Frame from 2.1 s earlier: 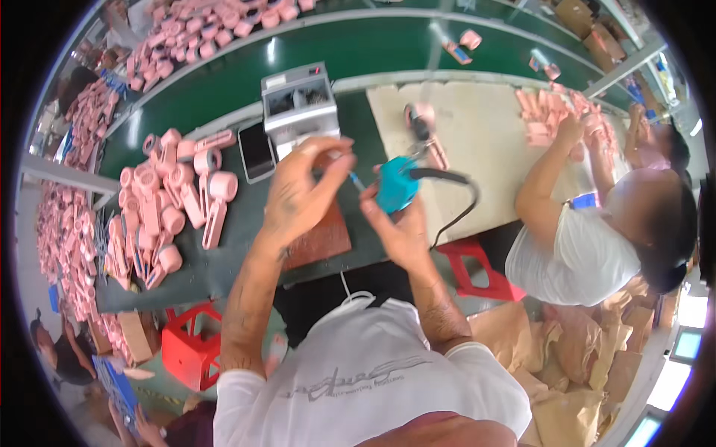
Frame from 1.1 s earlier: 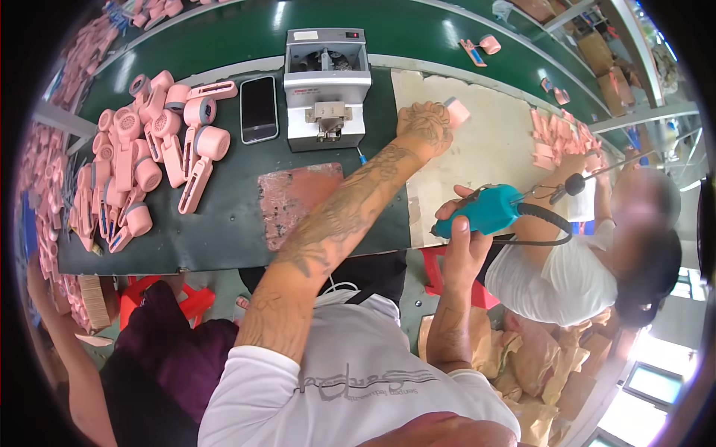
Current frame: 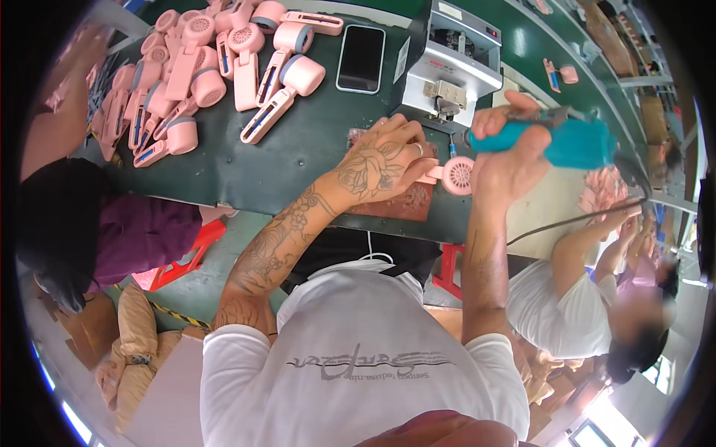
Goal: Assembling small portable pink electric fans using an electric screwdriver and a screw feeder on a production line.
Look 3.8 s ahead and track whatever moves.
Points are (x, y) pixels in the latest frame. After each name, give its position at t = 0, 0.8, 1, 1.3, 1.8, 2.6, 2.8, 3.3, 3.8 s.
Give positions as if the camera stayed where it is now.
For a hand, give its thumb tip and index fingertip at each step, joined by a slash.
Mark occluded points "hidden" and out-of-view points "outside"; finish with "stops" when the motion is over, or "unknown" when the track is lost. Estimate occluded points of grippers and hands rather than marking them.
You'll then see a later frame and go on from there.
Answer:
teal electric screwdriver: (548, 141) (527, 129) (522, 127) (505, 132) (537, 117) (530, 158) (522, 155) (506, 165) (565, 224)
pink handheld fan: (436, 173) (434, 162) (436, 161) (430, 162) (439, 160) (434, 161) (436, 160) (436, 162) (445, 200)
left hand: (430, 171)/(428, 155) (428, 174)/(426, 149) (431, 174)/(428, 148) (427, 177)/(419, 153) (428, 171)/(429, 152) (420, 164)/(427, 150) (423, 162)/(430, 148) (423, 165)/(430, 150) (424, 203)/(430, 190)
right hand: (545, 133)/(505, 94) (500, 114)/(483, 104) (495, 113)/(479, 105) (473, 124)/(459, 126) (514, 97)/(493, 87) (513, 149)/(488, 128) (505, 149)/(482, 131) (472, 162)/(464, 151) (567, 220)/(548, 184)

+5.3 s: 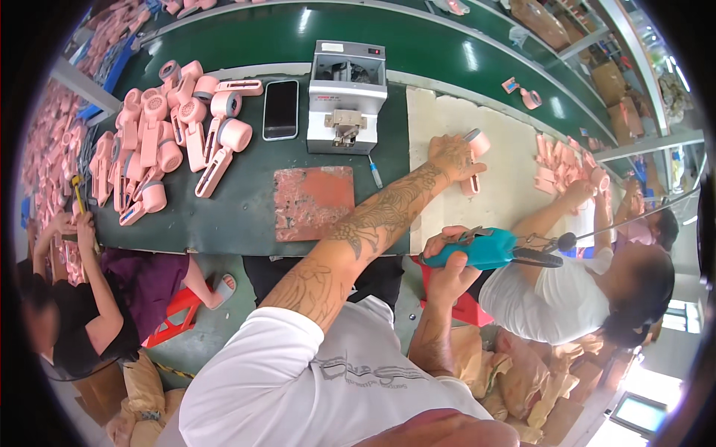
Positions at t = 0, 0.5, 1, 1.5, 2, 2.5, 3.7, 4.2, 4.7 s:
teal electric screwdriver: (474, 249) (468, 221) (438, 194) (415, 114) (381, 94) (396, 135) (399, 115) (398, 159) (366, 171)
pink handheld fan: (472, 159) (419, 177) (341, 196) (345, 194) (346, 193) (345, 195) (342, 192) (342, 193) (333, 200)
left hand: (481, 166)/(463, 156) (412, 187)/(409, 174) (341, 208)/(341, 190) (342, 196)/(343, 183) (342, 196)/(344, 185) (342, 196)/(343, 183) (337, 195)/(341, 183) (336, 194)/(340, 182) (329, 194)/(336, 176)
right hand: (459, 260)/(448, 228) (450, 221)/(442, 203) (429, 193)/(407, 172) (395, 106)/(378, 96) (357, 91)/(352, 99) (365, 133)/(364, 132) (375, 106)/(364, 114) (367, 158)/(363, 150) (336, 181)/(343, 173)

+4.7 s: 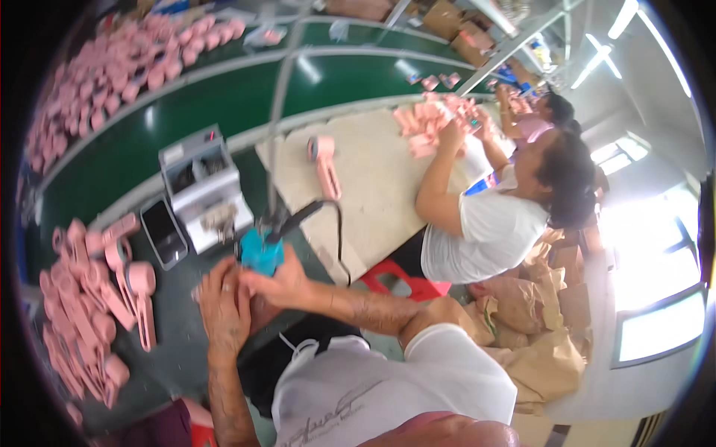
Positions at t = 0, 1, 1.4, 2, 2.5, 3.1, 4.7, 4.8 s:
teal electric screwdriver: (260, 250) (327, 167) (314, 168) (310, 170) (309, 173) (310, 175) (324, 151) (319, 153)
pink handheld fan: (248, 293) (290, 295) (281, 289) (280, 289) (276, 289) (275, 283) (135, 289) (133, 294)
left hand: (243, 285)/(239, 267) (290, 319)/(273, 286) (279, 312)/(269, 279) (276, 301)/(269, 274) (276, 298)/(265, 269) (278, 295)/(262, 263) (124, 304)/(160, 287) (123, 309)/(158, 293)
right hand: (241, 275)/(243, 263) (307, 173)/(317, 155) (302, 186)/(305, 158) (295, 193)/(300, 160) (293, 194)/(296, 163) (290, 191)/(297, 163) (300, 153)/(295, 166) (297, 153)/(292, 168)

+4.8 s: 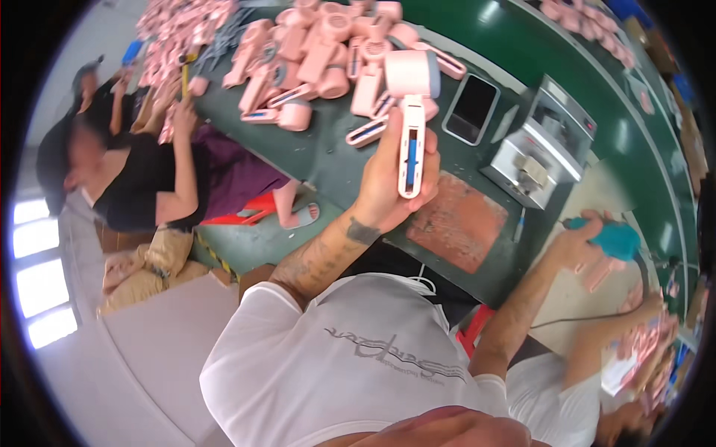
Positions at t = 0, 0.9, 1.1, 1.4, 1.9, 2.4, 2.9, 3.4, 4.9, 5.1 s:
teal electric screwdriver: (606, 237) (596, 216) (598, 256) (573, 330) (567, 351) (591, 303) (585, 187) (577, 230) (583, 238) (570, 254)
pink handheld fan: (412, 118) (155, 90) hidden hidden hidden hidden hidden hidden hidden hidden
pink handheld fan: (591, 250) (591, 250) (591, 250) (591, 250) (592, 235) (499, 239) (494, 229) stops
left hand: (386, 112)/(433, 148) (212, 85)/(208, 77) (225, 59)/(222, 48) (557, 257)/(563, 234) (588, 245)/(585, 232) (491, 245)/(496, 231) (485, 242)/(496, 220) (485, 240)/(496, 216) (484, 227)/(496, 217) (486, 228)/(496, 217)
right hand: (600, 216)/(584, 214) (597, 214)/(594, 209) (591, 240)/(589, 233) (567, 315)/(569, 300) (561, 339)/(570, 319) (597, 314)/(579, 260) (571, 168)/(558, 157) (567, 215)/(552, 194) (574, 212)/(556, 194) (562, 249)/(550, 213)

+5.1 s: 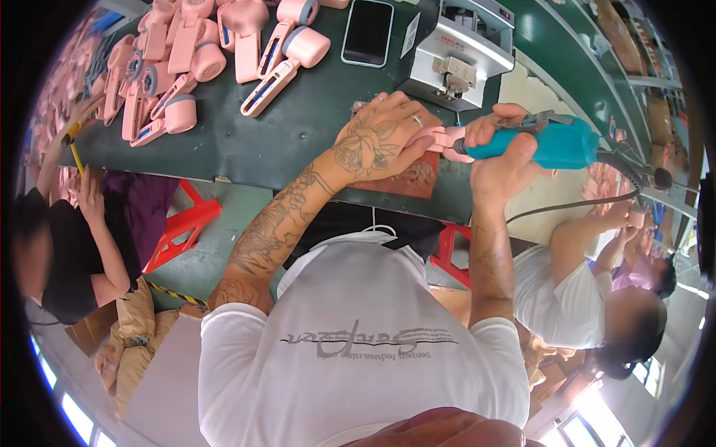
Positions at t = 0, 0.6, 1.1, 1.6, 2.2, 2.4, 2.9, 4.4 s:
teal electric screwdriver: (535, 142) (523, 145) (565, 206) (541, 192) (544, 250) (548, 257) (547, 230) (526, 69)
pink handheld fan: (441, 140) (441, 138) (393, 166) (84, 128) hidden hidden hidden hidden
pink handheld fan: (561, 152) (561, 152) (561, 152) (561, 152) (561, 152) (530, 131) (531, 148) (433, 143)
left hand: (428, 144)/(434, 130) (431, 144)/(435, 129) (389, 170)/(399, 158) (100, 86)/(96, 86) (535, 130)/(523, 109) (540, 148)/(512, 128) (527, 157)/(514, 142) (426, 159)/(429, 131)
right hand: (528, 138)/(496, 107) (509, 147)/(485, 127) (593, 230)/(567, 176) (543, 197)/(514, 162) (535, 261)/(516, 216) (541, 269)/(524, 223) (542, 241)/(522, 202) (505, 54)/(483, 49)

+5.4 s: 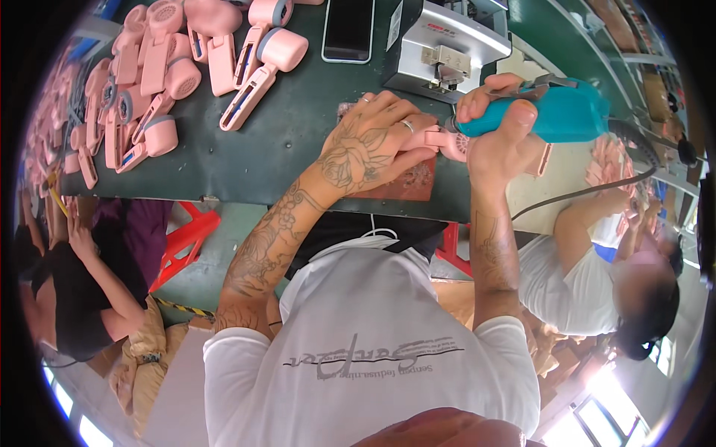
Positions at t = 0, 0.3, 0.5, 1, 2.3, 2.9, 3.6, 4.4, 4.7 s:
teal electric screwdriver: (537, 113) (531, 110) (531, 111) (538, 67) (530, 145) (548, 174) (534, 225) (538, 257) (531, 248)
pink handheld fan: (436, 140) (434, 139) (433, 141) (436, 140) (433, 141) (437, 162) hidden hidden hidden
pink handheld fan: (541, 156) (541, 156) (541, 156) (541, 156) hidden hidden hidden (497, 84) (498, 83)
left hand: (429, 155)/(432, 121) (430, 155)/(425, 124) (430, 156)/(430, 125) (421, 143)/(429, 125) (422, 144)/(431, 125) (414, 170)/(422, 161) (110, 75)/(90, 64) (503, 125)/(503, 101) (512, 109)/(509, 94)
right hand: (527, 109)/(488, 82) (505, 99)/(482, 86) (513, 100)/(484, 98) (514, 40)/(490, 35) (514, 141)/(484, 118) (550, 174)/(516, 138) (522, 237)/(497, 190) (527, 277)/(505, 223) (521, 268)/(498, 214)

